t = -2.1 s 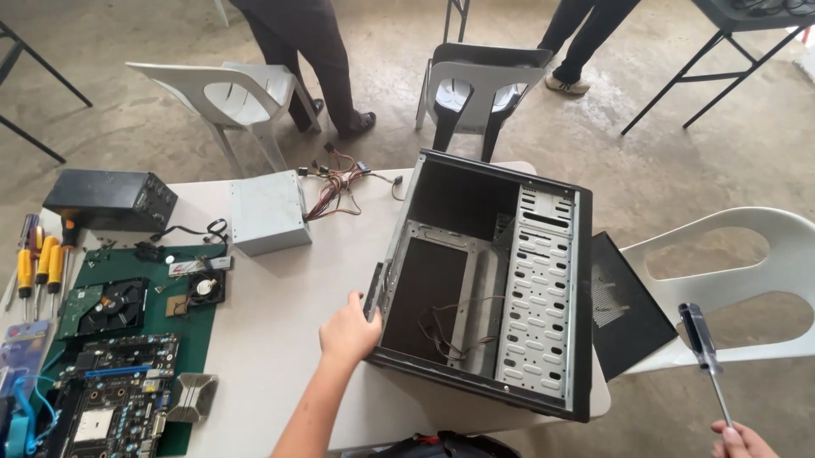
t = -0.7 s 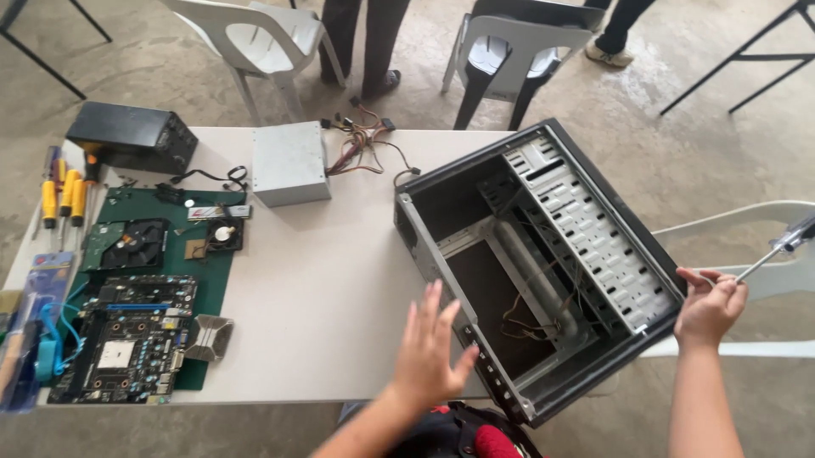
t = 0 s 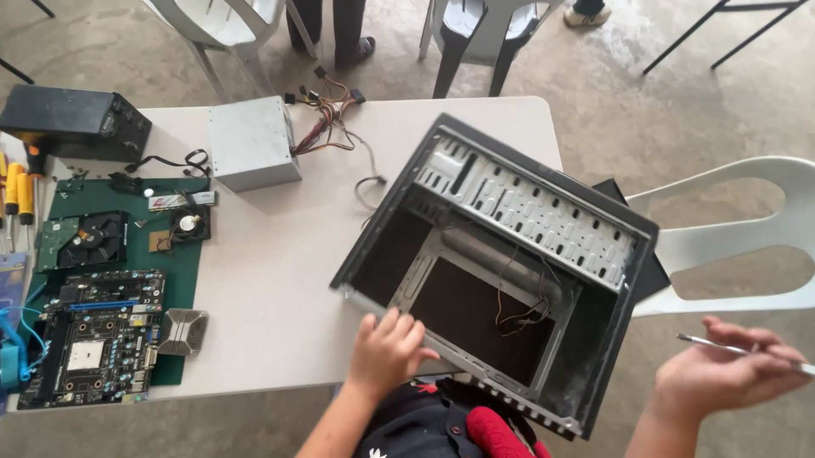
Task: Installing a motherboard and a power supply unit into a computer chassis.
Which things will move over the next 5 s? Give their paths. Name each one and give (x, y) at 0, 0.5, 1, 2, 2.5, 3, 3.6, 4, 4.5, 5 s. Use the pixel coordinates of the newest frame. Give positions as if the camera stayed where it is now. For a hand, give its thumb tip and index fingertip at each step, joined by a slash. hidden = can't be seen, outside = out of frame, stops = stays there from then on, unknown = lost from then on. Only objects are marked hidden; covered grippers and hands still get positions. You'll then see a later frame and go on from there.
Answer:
black open computer case: (497, 274) (460, 276) stops
long screwdriver with clear dark handle: (764, 358) (733, 427) (614, 422) (634, 402) stops
bundle of thin coloured case wires: (525, 299) (525, 299) (513, 304) (528, 257) (529, 249) (525, 259) (525, 260) (520, 245) (520, 259) (503, 248)
left hand: (441, 352)/(414, 330) (451, 345)/(446, 312) (463, 318)/(482, 314) (471, 225)/(473, 223) (480, 224)/(480, 219) (491, 230)/(499, 225) (487, 233)/(492, 234) (505, 233)/(484, 234) (487, 257)/(495, 220) (455, 230)/(471, 224)
right hand: (791, 362)/(768, 351) (736, 386)/(744, 382) (609, 379)/(597, 376) (621, 360)/(613, 363) stops

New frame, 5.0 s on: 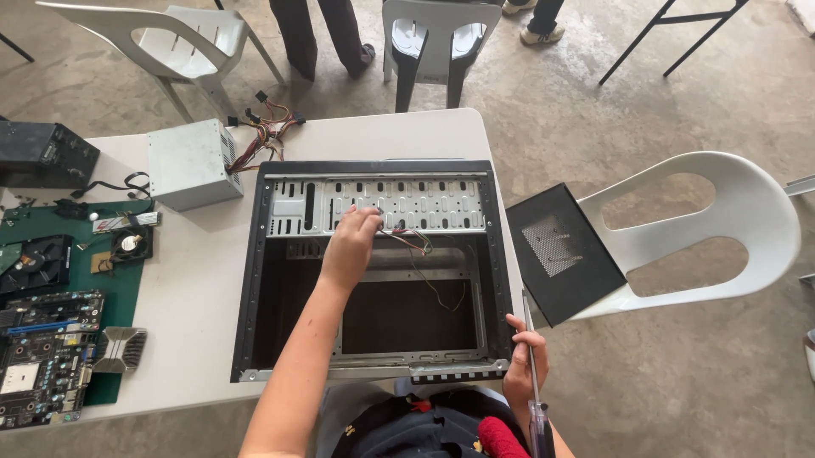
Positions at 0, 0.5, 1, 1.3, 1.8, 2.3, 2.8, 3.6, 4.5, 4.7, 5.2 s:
black open computer case: (374, 270) (372, 270) (371, 269) (370, 269) (367, 271) (372, 267) (369, 268) (378, 241) stops
long screwdriver with clear dark handle: (535, 382) (533, 384) (533, 382) (533, 383) (531, 383) (532, 382) (533, 383) (539, 385) (169, 330) (187, 318) (168, 321)
bundle of thin coloured case wires: (410, 242) (412, 247) (412, 248) (412, 248) (425, 253) (417, 241) (420, 249) (424, 241) stops
left hand: (367, 228)/(380, 221) (356, 222)/(389, 205) (376, 244)/(389, 213) (440, 316)/(458, 302) (455, 276)/(452, 283) (401, 213)/(398, 219) (418, 225)/(411, 228) (390, 317)/(392, 305) (184, 369)/(186, 351) (200, 353)/(193, 341) (121, 355)/(114, 343)
right hand: (522, 342)/(513, 345) (521, 343)/(513, 345) (522, 342)/(513, 343) (523, 340)/(513, 341) (519, 342)/(510, 343) (522, 342)/(512, 342) (523, 340)/(512, 343) (532, 368)/(520, 354) (230, 352)/(207, 325) (243, 345)/(223, 331) (212, 333)/(213, 314)

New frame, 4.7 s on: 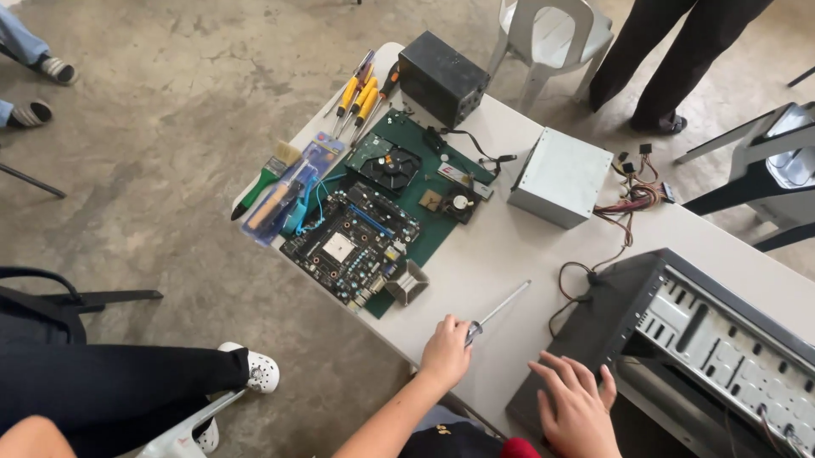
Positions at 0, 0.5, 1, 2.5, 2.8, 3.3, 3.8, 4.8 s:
long screwdriver with clear dark handle: (490, 316) (545, 340) stops
black motherboard: (350, 244) (350, 244) (354, 249) (455, 326) (460, 336) (449, 341) (442, 336) outside
blue anti-static wrist strap: (303, 204) (303, 204) (303, 204) (303, 204) (303, 204) (388, 245) (385, 220) (356, 212)
left hand: (471, 346)/(470, 330) (439, 312)/(439, 296) (327, 297)/(338, 294) (379, 357)/(389, 341) (386, 359)/(397, 346) (385, 358)/(401, 350) (374, 354)/(382, 342) (529, 410)/(542, 415)
right hand: (542, 396)/(532, 367) (529, 366)/(532, 345) (436, 286)/(435, 274) (637, 413)/(615, 391) (505, 312)/(491, 302) (426, 272)/(418, 269) (414, 209)/(404, 198) outside

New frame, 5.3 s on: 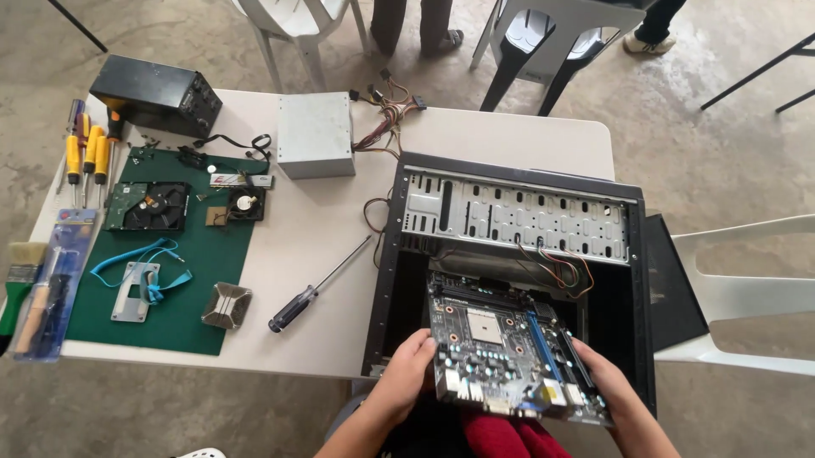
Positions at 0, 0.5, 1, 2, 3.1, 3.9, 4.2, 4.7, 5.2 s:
black motherboard: (509, 350) (513, 320) (503, 319) (486, 317) (482, 314) (484, 319) (483, 317) (484, 309) (483, 307)
left hand: (434, 339)/(449, 346) (440, 318)/(444, 308) (465, 320)/(450, 326) (455, 340)/(439, 341) (434, 381)/(428, 348) (435, 379)/(425, 355) (435, 381)/(428, 353) (440, 366)/(424, 335) (424, 368)/(431, 343)
right hand: (570, 341)/(553, 340) (578, 313)/(572, 309) (555, 305)/(562, 308) (532, 327)/(554, 313) (525, 302)/(543, 295) (543, 313)/(545, 299) (544, 313)/(546, 306) (546, 303)/(547, 298) (535, 296)/(546, 293)

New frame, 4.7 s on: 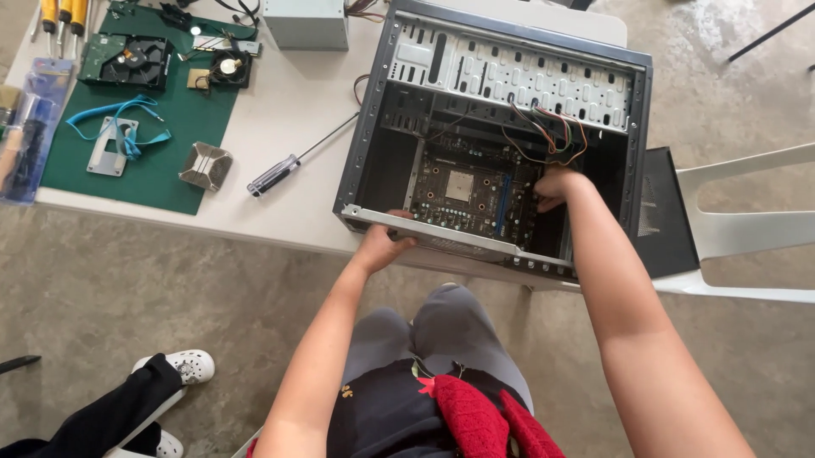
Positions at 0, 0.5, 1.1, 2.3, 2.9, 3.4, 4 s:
left hand: (424, 241)/(410, 216) (408, 245)/(417, 222) (396, 244)/(419, 221) (412, 247)/(417, 225) (430, 266)/(419, 255) stops
right hand: (539, 191)/(540, 193) (527, 183)/(540, 186) (537, 187)/(544, 181) (522, 176)/(533, 157) (488, 177)/(497, 138) (487, 175)/(492, 140) (473, 182)/(468, 144)

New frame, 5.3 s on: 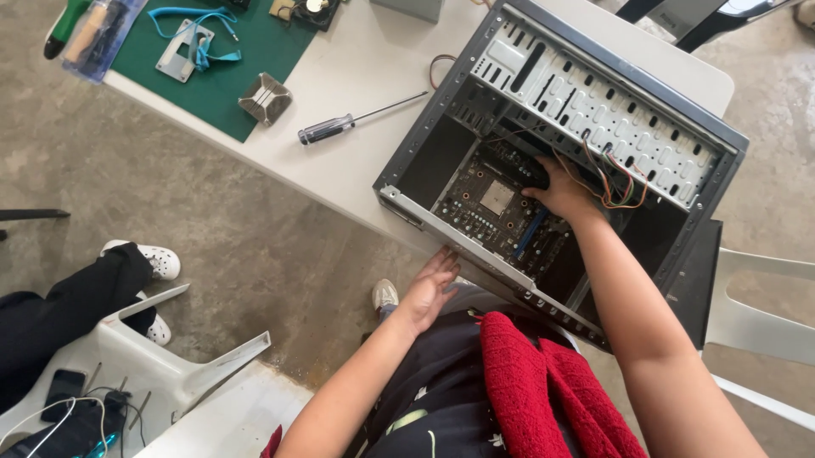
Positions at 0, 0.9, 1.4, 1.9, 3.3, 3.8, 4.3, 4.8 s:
left hand: (453, 277)/(444, 247) (421, 249)/(417, 214) (407, 233)/(430, 208) (415, 233)/(443, 214) (437, 252)/(439, 220) (430, 248)/(438, 219) (430, 249)/(442, 215) (434, 254)/(440, 217)
right hand: (522, 191)/(538, 158) (525, 188)/(539, 158) (531, 192)/(543, 156) (527, 193)/(539, 178) (529, 192)/(541, 168) (535, 179)/(543, 136) (526, 171)/(537, 128) (537, 168)/(537, 122)

